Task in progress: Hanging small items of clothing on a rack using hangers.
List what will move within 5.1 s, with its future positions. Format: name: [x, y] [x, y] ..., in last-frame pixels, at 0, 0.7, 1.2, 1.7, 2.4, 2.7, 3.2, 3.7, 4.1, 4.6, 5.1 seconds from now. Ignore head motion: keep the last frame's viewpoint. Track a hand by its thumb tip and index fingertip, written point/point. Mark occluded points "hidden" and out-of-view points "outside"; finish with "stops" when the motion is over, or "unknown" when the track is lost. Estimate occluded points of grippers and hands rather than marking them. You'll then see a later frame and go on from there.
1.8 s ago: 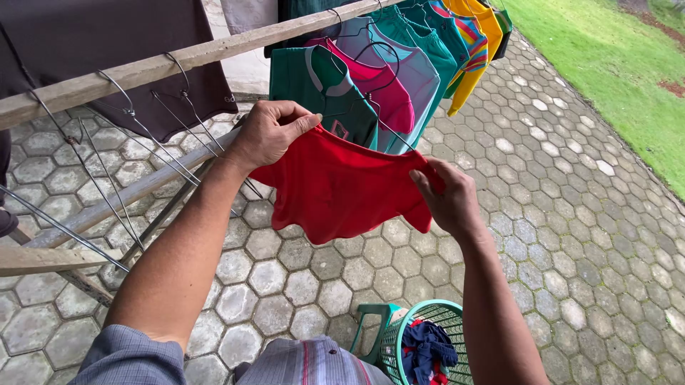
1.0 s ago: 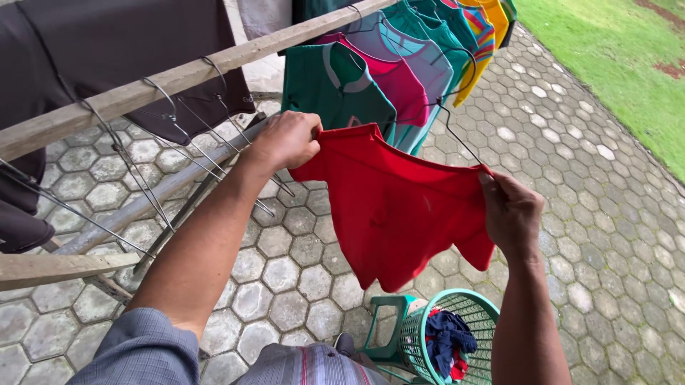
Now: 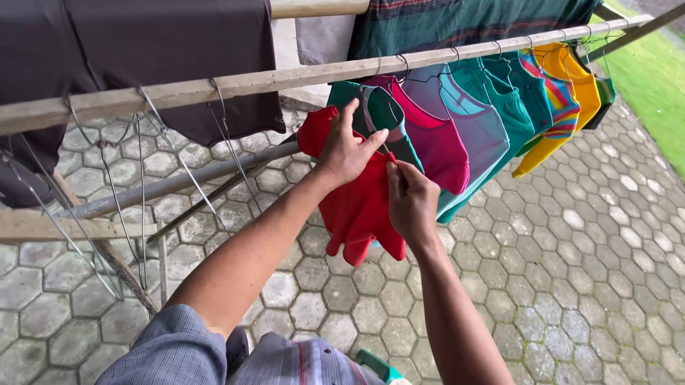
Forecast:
red T-shirt: [359, 203] [336, 208] [342, 203] [341, 204] [335, 203] [335, 203] [338, 201] [340, 202] [336, 206] [336, 206] [314, 159]
wire hanger: [377, 134] [347, 126] [345, 122] [343, 118] [335, 120] [337, 118] [338, 117] stops
left hand: [385, 132]/[354, 98] [365, 151]/[353, 134] [361, 149]/[358, 147] [357, 170]/[363, 157] [357, 163]/[360, 158] [356, 161]/[359, 158] [356, 157]/[359, 155] [359, 159]/[361, 156] [358, 158]/[360, 157] [357, 163]/[362, 157] [358, 173]/[363, 162]
right hand: [391, 167]/[390, 166] [362, 176]/[363, 173] [368, 190]/[373, 174] [386, 205]/[388, 192] [376, 218]/[389, 210] [392, 212]/[393, 213] [388, 212]/[391, 207] [381, 193]/[381, 184] stops

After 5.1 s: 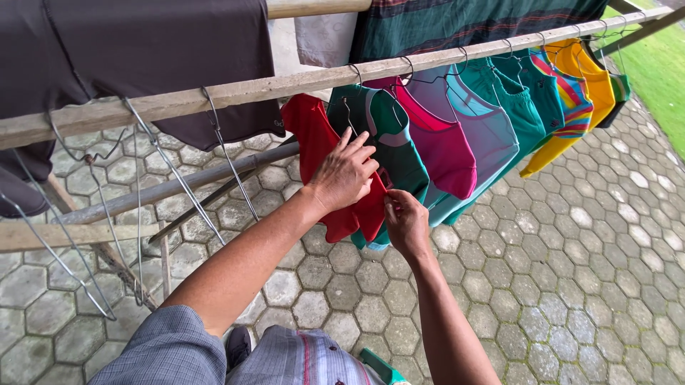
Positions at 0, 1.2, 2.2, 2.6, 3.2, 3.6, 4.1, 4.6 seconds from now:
red T-shirt: [321, 160] [342, 153] stops
wire hanger: [350, 120] [364, 104] stops
small navy pants: hidden outside [429, 371] [433, 378] outside outside outside outside
left hand: [365, 178]/[370, 167] outside/[430, 370] outside/[403, 364] outside/[413, 374] [447, 384]/[449, 377] [490, 333]/[492, 326] [509, 343]/[515, 336] [524, 349]/[520, 338]
right hand: [386, 198]/[386, 192] outside outside outside outside outside outside outside

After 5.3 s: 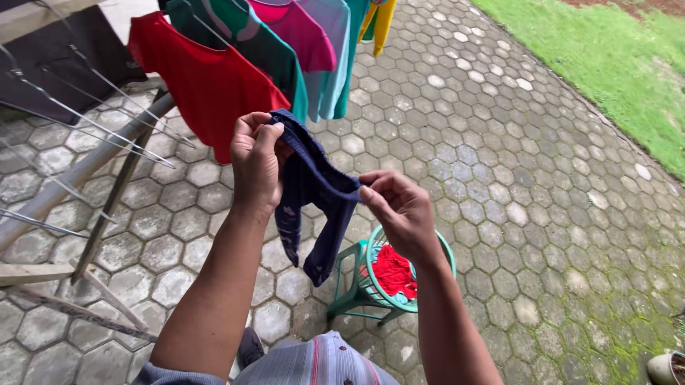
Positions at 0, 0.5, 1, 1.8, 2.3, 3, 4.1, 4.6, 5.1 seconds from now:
small navy pants: [316, 192] [248, 193] [243, 209] [262, 205] [297, 191] [297, 179] [266, 188] [285, 176] [286, 186]
left hand: [277, 123]/[269, 116] [246, 144]/[248, 131] [237, 165]/[246, 152] [244, 169]/[238, 160] [279, 143]/[282, 148] [269, 149]/[268, 153] [264, 164]/[245, 159] [255, 148]/[258, 147] [290, 150]/[280, 150]
right hand: [367, 193]/[368, 190] [271, 213]/[288, 194] [274, 188]/[277, 184] [308, 170]/[302, 168] [306, 175]/[304, 168] [324, 139]/[313, 139] [281, 152]/[273, 155] [299, 136]/[290, 139] [303, 154]/[298, 150]

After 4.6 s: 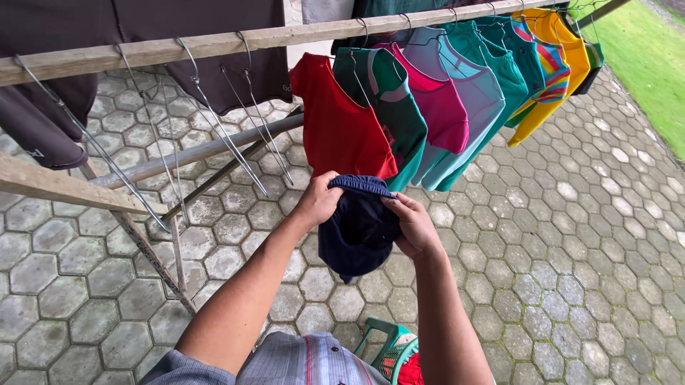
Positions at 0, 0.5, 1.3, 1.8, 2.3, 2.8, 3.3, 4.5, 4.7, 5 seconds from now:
left hand: [342, 188]/[346, 188] [373, 206]/[364, 202] [363, 200]/[358, 196] [334, 199]/[341, 196] [353, 195]/[363, 190] [342, 202]/[347, 193] [375, 199]/[371, 193] [360, 209]/[359, 201] [360, 199]/[361, 192] [364, 197]/[365, 192]
right hand: [387, 198]/[378, 196] [384, 212]/[381, 205] [362, 215]/[377, 191] [369, 211]/[364, 208] [371, 215]/[376, 209] [391, 203]/[385, 198] [369, 215]/[386, 193] [387, 215]/[385, 206] [377, 215]/[380, 208] [367, 217]/[374, 208]

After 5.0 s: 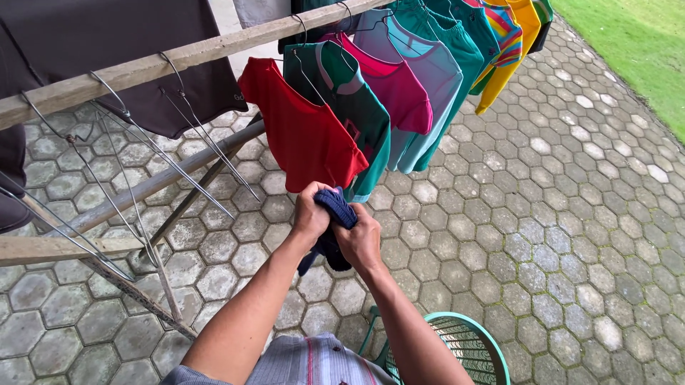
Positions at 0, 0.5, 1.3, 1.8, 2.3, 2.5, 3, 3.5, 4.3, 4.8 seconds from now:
small navy pants: [332, 230] [332, 228] [337, 232] [332, 240] [336, 241] [333, 233] [322, 217] [327, 208] [319, 204] [329, 210]
left hand: [334, 198]/[334, 193] [321, 201]/[321, 194] [333, 205]/[328, 201] [330, 203]/[337, 200] [329, 209]/[342, 210] [328, 203]/[340, 202] [323, 184]/[331, 187] [305, 165]/[315, 170] [287, 162]/[298, 167] [310, 165]/[317, 173]
right hand: [339, 217]/[346, 207] [351, 216]/[351, 204] [355, 208]/[351, 205] [349, 213]/[339, 212] [353, 203]/[342, 207] [356, 199]/[352, 195] [363, 193]/[359, 188] [409, 187]/[408, 188] [400, 185]/[394, 183] [387, 202]/[385, 196]

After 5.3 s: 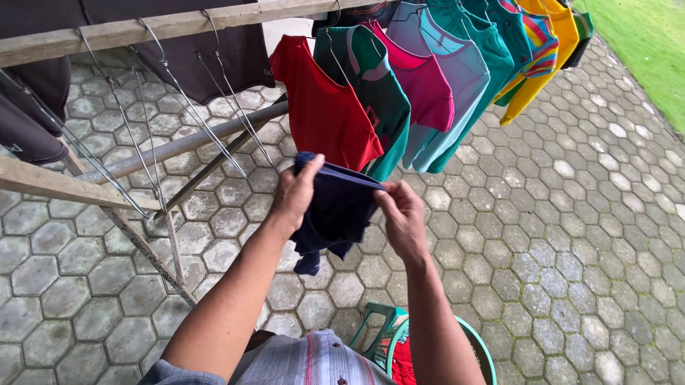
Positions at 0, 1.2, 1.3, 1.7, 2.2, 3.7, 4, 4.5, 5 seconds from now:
small navy pants: [337, 212] [293, 231] [294, 232] [282, 244] [282, 253] [346, 248] [346, 245] [339, 246] [331, 239]
left hand: [319, 159]/[321, 174] [293, 169]/[298, 180] [292, 169]/[297, 186] [294, 184]/[305, 203] [305, 224]/[312, 212] [348, 215]/[344, 209] [350, 216]/[354, 216] [340, 236]/[339, 223] [343, 185]/[344, 183]
right hand: [378, 193]/[376, 195] [339, 219]/[339, 222] [341, 225]/[341, 227] [321, 225]/[331, 202] [331, 207]/[331, 213] [365, 205]/[359, 202] [368, 207]/[360, 202] [401, 213]/[398, 210] [356, 218]/[359, 205]

